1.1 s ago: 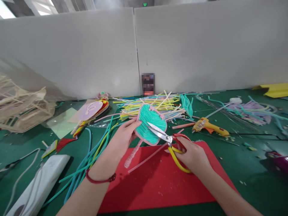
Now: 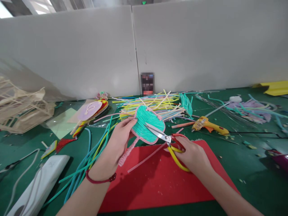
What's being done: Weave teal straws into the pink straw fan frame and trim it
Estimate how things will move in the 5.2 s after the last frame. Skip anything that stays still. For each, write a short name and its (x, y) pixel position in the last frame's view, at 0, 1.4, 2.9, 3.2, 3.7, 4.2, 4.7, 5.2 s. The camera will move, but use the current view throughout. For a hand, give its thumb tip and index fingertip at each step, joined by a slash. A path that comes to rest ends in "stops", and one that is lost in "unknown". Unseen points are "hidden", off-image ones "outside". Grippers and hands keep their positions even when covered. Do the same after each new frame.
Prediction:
teal and pink pipe-cleaner fan: (148, 125) (146, 123) (147, 122) (148, 123) (147, 123) (147, 122) (147, 121) (152, 119)
scissors with red and yellow handles: (169, 140) (167, 140) (168, 138) (168, 138) (167, 138) (167, 139) (167, 139) (175, 136)
right hand: (175, 147)/(173, 140) (172, 147)/(171, 141) (169, 147)/(172, 138) (168, 147)/(172, 138) (167, 147)/(171, 139) (171, 147)/(170, 141) (168, 146)/(170, 143) (171, 144)/(174, 142)

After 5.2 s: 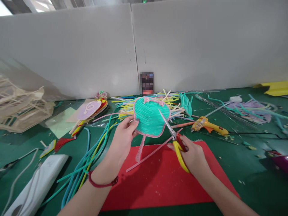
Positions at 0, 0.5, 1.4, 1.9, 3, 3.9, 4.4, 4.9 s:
teal and pink pipe-cleaner fan: (150, 119) (151, 117) (166, 136) hidden (153, 121) (134, 139) (136, 143) (136, 146)
scissors with red and yellow handles: (174, 136) (178, 132) (196, 128) (210, 130) (196, 128) (165, 106) (161, 101) (161, 101)
left hand: (143, 119)/(142, 118) (142, 119)/(141, 117) (163, 140)/(155, 117) unknown
right hand: (170, 144)/(173, 142) (173, 141)/(177, 139) (177, 137)/(185, 139) (188, 132)/(190, 133) (182, 132)/(183, 135) (168, 115)/(167, 112) (158, 140)/(153, 140) (165, 148)/(160, 149)

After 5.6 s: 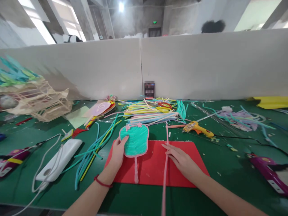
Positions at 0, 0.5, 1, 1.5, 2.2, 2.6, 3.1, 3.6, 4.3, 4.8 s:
teal and pink pipe-cleaner fan: (135, 141) (137, 136) (139, 134) (143, 138) (142, 146) (143, 143) (144, 143) (143, 142) (147, 141) (148, 139)
long pink pipe cleaner: (167, 153) (164, 149) (163, 148) (162, 147) (163, 148) (165, 146) (190, 121) (179, 128) (167, 141) (173, 144)
left hand: (128, 136)/(128, 134) (130, 132)/(130, 129) (133, 129)/(133, 128) (138, 131)/(137, 132) (134, 163)/(133, 145) (132, 144)/(130, 135) (132, 129)/(135, 128) (133, 131)/(135, 132) (134, 137)/(139, 132) (136, 134)/(140, 132)
right hand: (170, 155)/(163, 153) (166, 145)/(160, 145) (166, 144)/(159, 142) (166, 143)/(159, 140) (167, 143)/(160, 141) (170, 140)/(163, 140) (188, 125)/(197, 115) (174, 134)/(177, 128) (165, 141)/(164, 138) (166, 138)/(165, 134)

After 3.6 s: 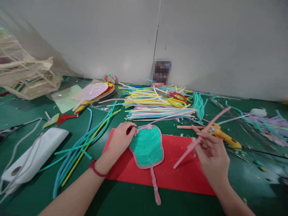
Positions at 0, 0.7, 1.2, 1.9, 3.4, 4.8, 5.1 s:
teal and pink pipe-cleaner fan: (147, 147) (155, 151) (159, 153) stops
long pink pipe cleaner: (202, 136) (180, 148) (189, 155) (188, 156) (196, 149) (189, 155) (186, 156)
left hand: (134, 128)/(137, 128) (134, 136)/(142, 130) (137, 132)/(144, 130) (143, 135)/(146, 129) (148, 141)/(149, 141) (152, 147)/(152, 151) (149, 141)/(146, 143)
right hand: (193, 142)/(197, 135) (176, 148)/(175, 142) (180, 146)/(177, 139) (179, 147)/(175, 140) (205, 147)/(188, 148) (197, 144)/(193, 156) (188, 152)/(183, 162)

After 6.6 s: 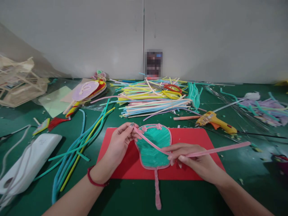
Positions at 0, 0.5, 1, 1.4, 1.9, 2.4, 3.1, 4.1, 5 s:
long pink pipe cleaner: (187, 155) (187, 152) (174, 144) (172, 148) (173, 148) (173, 148) (172, 147) stops
left hand: (136, 126)/(137, 128) (144, 132)/(144, 138) (144, 135)/(147, 133) (144, 135)/(146, 131) (146, 137)/(149, 135) (149, 141)/(154, 136) (143, 136)/(145, 135) (145, 140)/(148, 133) (142, 145)/(149, 134)
right hand: (178, 157)/(169, 161) (189, 154)/(180, 156) (170, 144)/(165, 149) (166, 147)/(163, 153) (167, 147)/(164, 154) (168, 146)/(164, 151) stops

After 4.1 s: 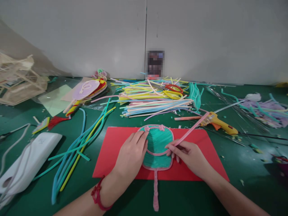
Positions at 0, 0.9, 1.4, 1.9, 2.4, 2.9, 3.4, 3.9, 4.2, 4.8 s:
long pink pipe cleaner: (173, 147) (172, 147) (172, 146) (171, 147) (171, 147) (172, 147) (172, 147) (175, 142) (174, 143) (176, 139)
left hand: (146, 140)/(149, 133) (143, 145)/(150, 134) (144, 137)/(142, 137) (143, 137)/(144, 141) (143, 139)/(145, 141) (143, 138)/(145, 139) (143, 136)/(147, 137) (144, 136)/(146, 135) (144, 136)/(147, 135) (144, 135)/(145, 134)
right hand: (169, 146)/(166, 150) (167, 146)/(164, 149) (167, 146)/(164, 149) (167, 146)/(164, 149) (167, 146)/(164, 148) (167, 146)/(164, 148) (167, 146)/(165, 149) (173, 138)/(169, 140) (172, 140)/(169, 142) (176, 136)/(176, 138)

